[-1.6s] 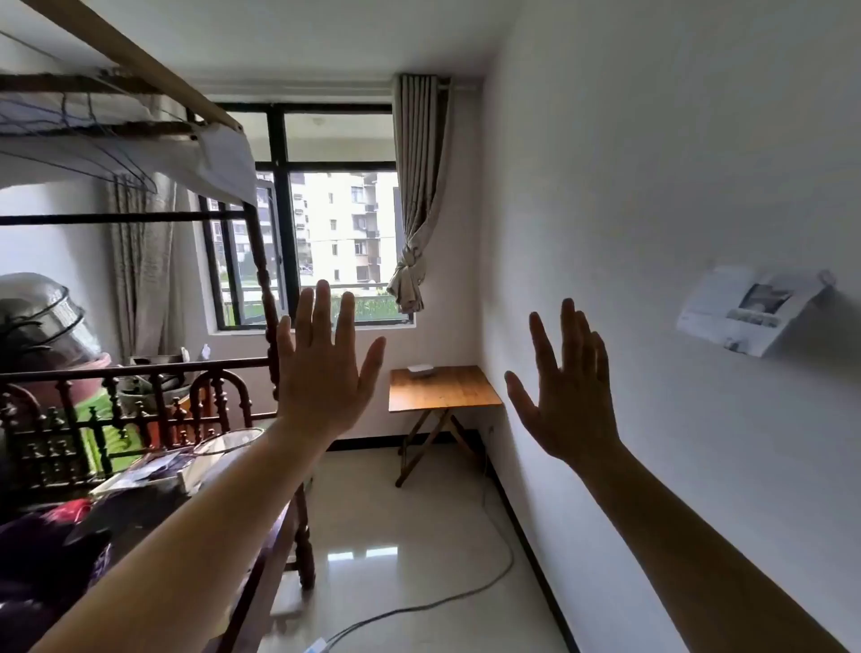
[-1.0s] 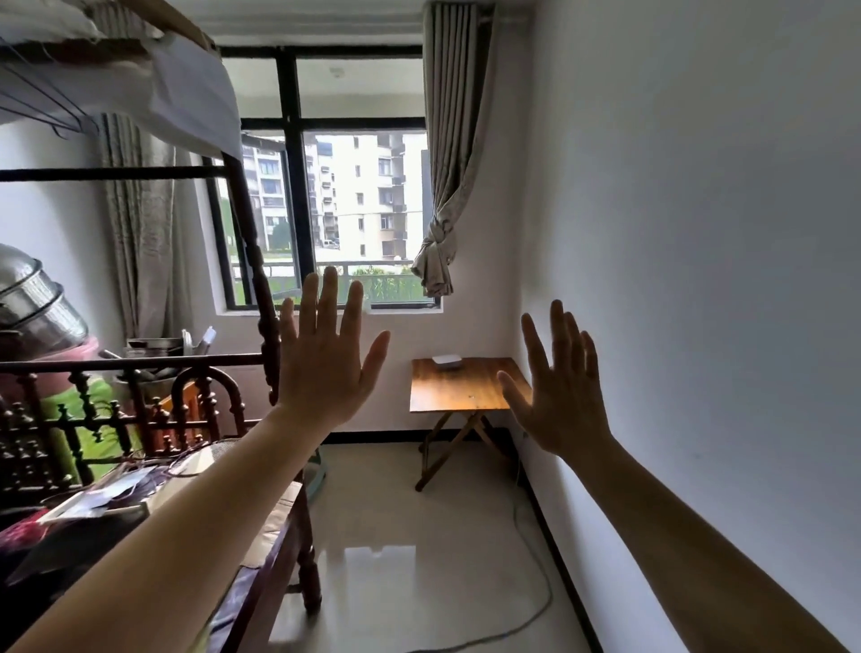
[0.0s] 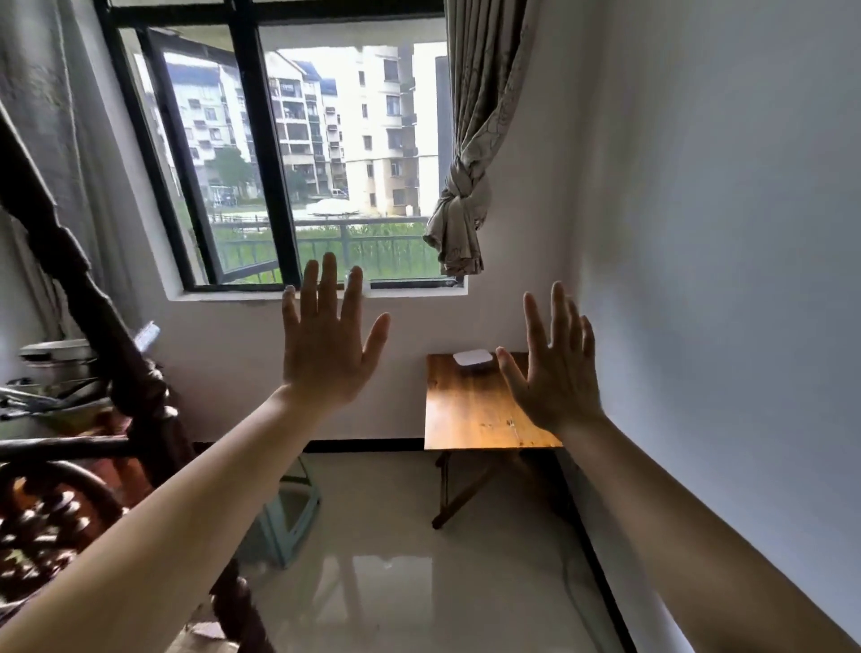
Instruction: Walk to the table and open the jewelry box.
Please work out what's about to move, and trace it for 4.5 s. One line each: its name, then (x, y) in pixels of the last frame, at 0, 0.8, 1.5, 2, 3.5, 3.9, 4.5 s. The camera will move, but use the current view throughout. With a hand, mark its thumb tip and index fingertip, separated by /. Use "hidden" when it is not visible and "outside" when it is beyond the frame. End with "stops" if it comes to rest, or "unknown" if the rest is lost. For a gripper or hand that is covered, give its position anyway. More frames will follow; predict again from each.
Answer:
clear jewelry box with white lid: (474, 359) (474, 359) (474, 359) (475, 358) (482, 397) (483, 389) (483, 381)
left hand: (383, 314)/(352, 267) (393, 270)/(386, 249) (462, 275)/(462, 280) (471, 323)/(470, 328) (465, 387)/(472, 371) (468, 370)/(472, 368) (470, 363)/(472, 361)
right hand: (499, 348)/(531, 293) (445, 293)/(458, 266) (490, 282)/(509, 270) (495, 324)/(513, 317) (494, 384)/(502, 386) (495, 380)/(500, 388) (492, 387)/(499, 390)

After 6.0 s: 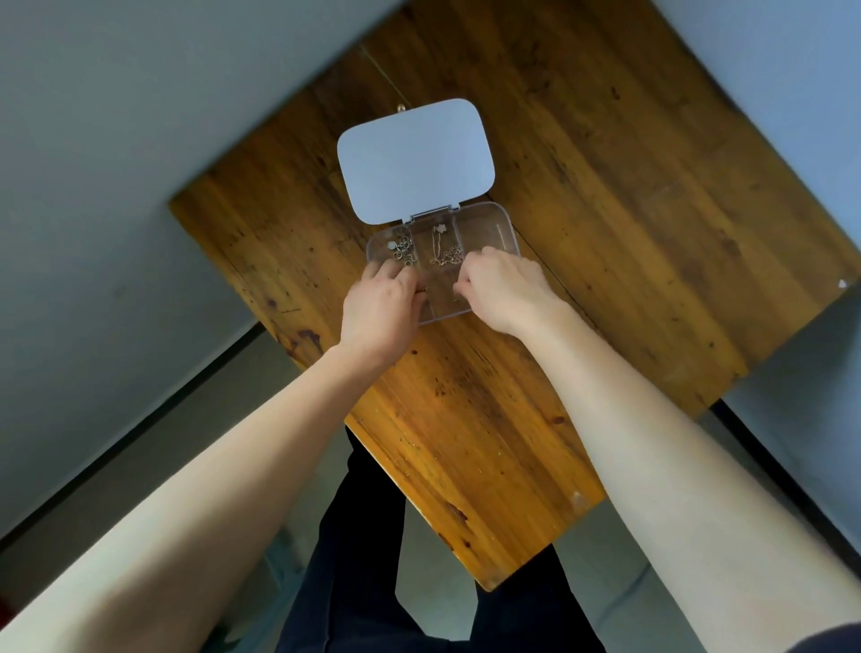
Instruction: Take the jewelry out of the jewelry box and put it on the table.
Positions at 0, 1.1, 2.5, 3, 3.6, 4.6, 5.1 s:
gold chain bracelet: (504, 275) (504, 275) (498, 296) (502, 299) (523, 355) hidden hidden
thin chain with star charm: (445, 246) (445, 246) hidden hidden (479, 263) (471, 359) (473, 387)
left hand: (418, 288)/(411, 285) (465, 335)/(469, 327) (433, 264)/(442, 240) (444, 264)/(441, 259) (499, 289)/(485, 290) (411, 329)/(398, 313) (377, 274)/(392, 246)
right hand: (455, 277)/(464, 274) (545, 340)/(540, 322) (502, 297)/(492, 284) (488, 300)/(495, 296) (533, 376)/(534, 373) (513, 339)/(514, 319) (479, 320)/(455, 300)

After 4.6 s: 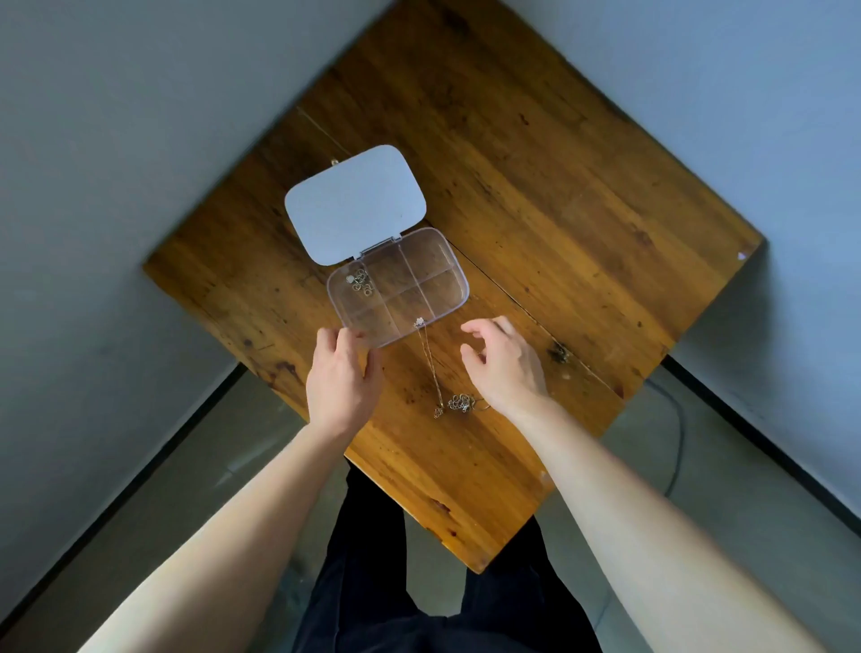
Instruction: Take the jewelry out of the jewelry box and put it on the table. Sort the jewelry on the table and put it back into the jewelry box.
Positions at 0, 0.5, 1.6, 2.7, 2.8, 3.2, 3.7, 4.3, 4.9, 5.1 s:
gold chain bracelet: hidden hidden hidden (483, 363) (483, 363) (483, 363) (483, 363) (480, 373) (543, 305) (538, 308)
silver bracelet with round tag: (461, 403) (461, 403) (461, 403) (461, 403) (461, 403) (461, 403) (461, 403) (472, 407) (429, 368) (424, 370)
silver bracelet with round tag: (359, 281) hidden (356, 287) (469, 377) (471, 377) (476, 377) (440, 366) stops
thin chain with star charm: (430, 368) (437, 391) (428, 370) (493, 364) (493, 364) (503, 370) stops
thin silver chain with charms: (500, 390) (500, 390) (500, 390) (500, 390) (504, 389) (508, 382) (527, 386) (522, 390) (515, 396) (515, 396)
left hand: (373, 349)/(360, 336) (338, 305)/(349, 277) (349, 291)/(345, 289) (458, 397)/(454, 381) (466, 390)/(462, 373) (478, 378)/(472, 370) (424, 340)/(425, 352) (469, 416)/(461, 411) (412, 371)/(410, 375) (414, 351)/(413, 356)
right hand: (465, 345)/(464, 327) (432, 332)/(410, 317) (417, 318)/(423, 319) (514, 407)/(518, 387) (513, 398)/(519, 379) (511, 387)/(520, 367) (567, 371)/(563, 374) (491, 387)/(496, 385) (567, 306)/(556, 304) (565, 301)/(557, 297)

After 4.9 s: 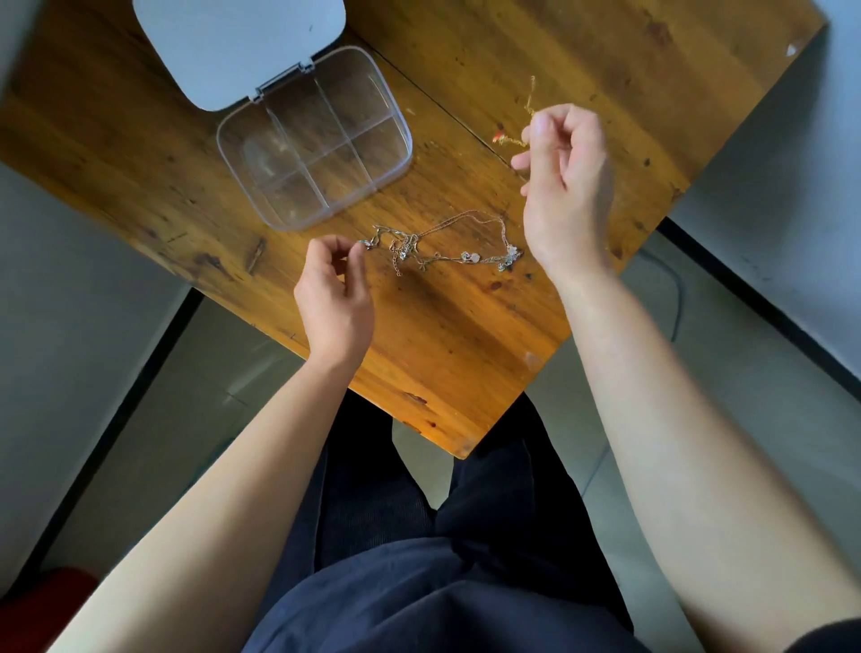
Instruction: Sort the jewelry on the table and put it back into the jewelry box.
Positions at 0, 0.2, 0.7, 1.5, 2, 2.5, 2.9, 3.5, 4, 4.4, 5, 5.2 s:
gold chain bracelet: (518, 128) (510, 133) (461, 114) (308, 143) stops
silver bracelet with round tag: (381, 242) (369, 241) (244, 133) (172, 98) (251, 148) (277, 165) (278, 167) (275, 154) stops
silver bracelet with round tag: (406, 249) (406, 249) (406, 249) (406, 249) (406, 249) (406, 249) (406, 249) (406, 249) (406, 249) (406, 248) (358, 238) (380, 259)
thin chain with star charm: (471, 226) (471, 226) (471, 226) (471, 226) (471, 226) (471, 226) (471, 226) (471, 226) (471, 226) (466, 220) (457, 222) (465, 209)
thin silver chain with charms: (487, 259) (487, 259) (487, 259) (487, 259) (487, 259) (487, 259) (487, 259) (487, 259) (487, 259) (474, 247) (462, 247) (479, 217)
left hand: (356, 246)/(354, 251) (346, 212)/(345, 220) (143, 39)/(148, 37) (84, 16)/(73, 13) (217, 111)/(207, 110) (224, 209)/(222, 174) (243, 195)/(250, 180) (259, 161)/(250, 137) (410, 266)/(371, 227) (382, 261)/(381, 256) (324, 233)/(323, 230) (327, 234)/(326, 234)
right hand: (550, 123)/(536, 126) (546, 113)/(537, 113) (474, 55)/(464, 59) (321, 112)/(302, 100) (364, 153)/(350, 137) (372, 171)/(351, 154) (374, 175)/(349, 160) (405, 183)/(384, 162) (486, 275)/(513, 248) (502, 257)/(503, 259) (498, 247)/(502, 254) (528, 209)/(513, 215)

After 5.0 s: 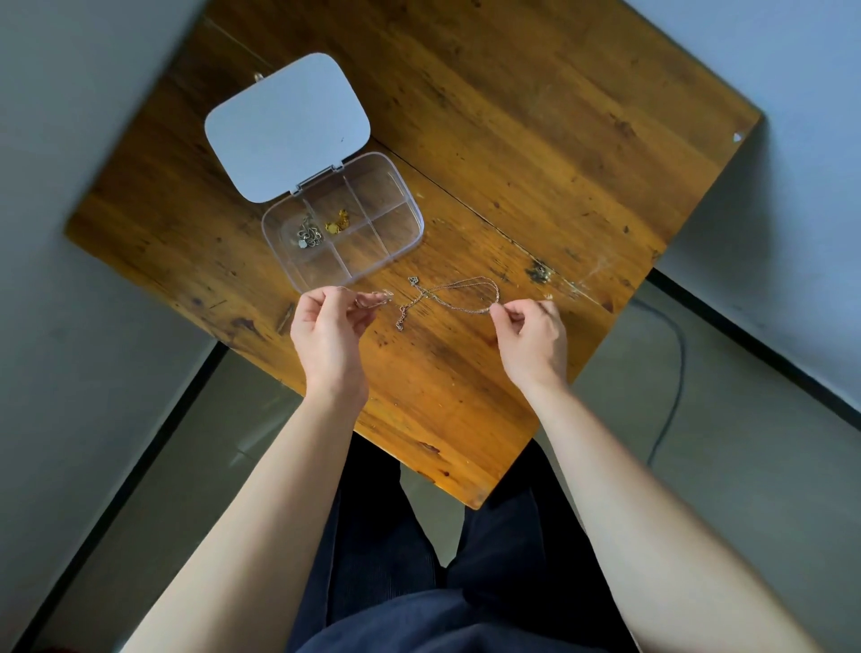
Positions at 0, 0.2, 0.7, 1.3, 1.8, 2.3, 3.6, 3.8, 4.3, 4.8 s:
silver bracelet with round tag: (378, 302) (396, 318) (388, 355) hidden hidden (403, 311) (332, 259) (317, 248) (343, 266) (335, 273)
thin chain with star charm: (463, 287) (470, 279) (472, 304) (483, 214) (504, 202) (479, 279) (514, 305) (514, 305) (514, 305) (486, 283)
thin silver chain with charms: (468, 307) (481, 283) (481, 304) (482, 240) (498, 230) (503, 296) (517, 313) (517, 313) (515, 307) (512, 301)
left hand: (350, 298)/(349, 296) (351, 299)/(351, 298) (387, 372)/(365, 345) (379, 345)/(387, 352) (400, 290)/(402, 296) (403, 323)/(401, 305) (364, 309)/(366, 308) (304, 238)/(306, 232) (328, 260)/(338, 255) (453, 316)/(455, 307)
right hand: (500, 305)/(504, 311) (524, 273)/(511, 278) (478, 252)/(485, 268) (528, 203)/(525, 182) (525, 156)/(526, 126) (516, 306)/(526, 293) (429, 270)/(425, 230) (423, 271)/(421, 209) (443, 277)/(444, 240) (534, 321)/(529, 324)

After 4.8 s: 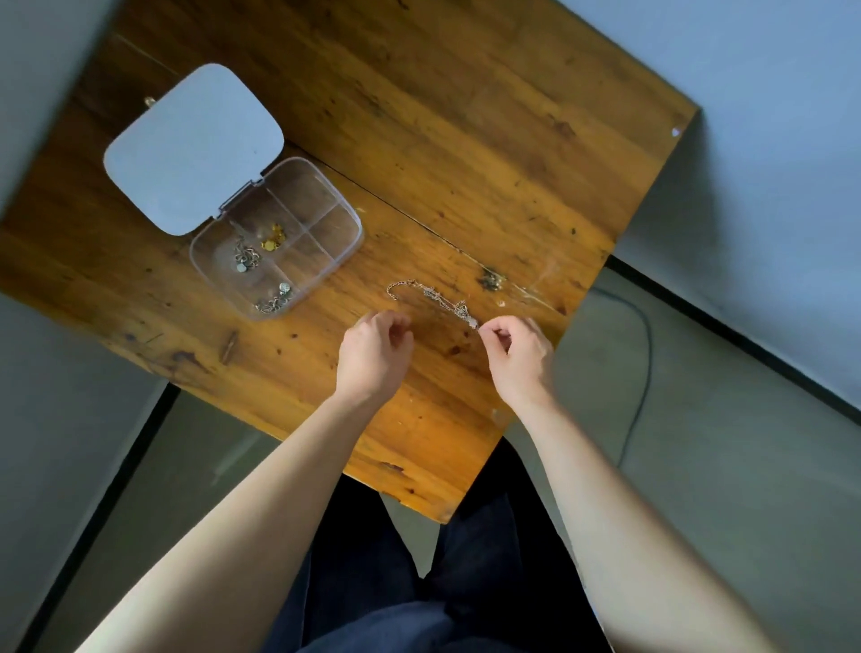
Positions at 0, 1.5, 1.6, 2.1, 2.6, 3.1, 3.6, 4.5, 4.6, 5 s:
thin chain with star charm: (433, 296) (478, 280) (486, 276) (471, 251) (457, 263) (473, 267) (388, 267) (303, 280) (266, 291) (305, 286)
thin silver chain with charms: (461, 312) (498, 274) (512, 268) (494, 252) (504, 277) (510, 271) (433, 279) (348, 288) (364, 291) (415, 279)
left hand: (402, 332)/(405, 322) (408, 313)/(409, 303) (409, 310)/(410, 301) (402, 305)/(402, 297) (434, 284)/(428, 267) (446, 259)/(442, 262) (357, 278)/(348, 267) (305, 263)/(305, 258) (298, 266)/(301, 259) (302, 278)/(294, 263)
right hand: (487, 330)/(483, 333) (528, 261)/(512, 257) (548, 252)/(528, 245) (515, 249)/(512, 225) (521, 279)/(527, 262) (526, 272)/(535, 251) (470, 270)/(463, 260) (355, 292)/(353, 298) (372, 285)/(369, 288) (441, 272)/(434, 273)

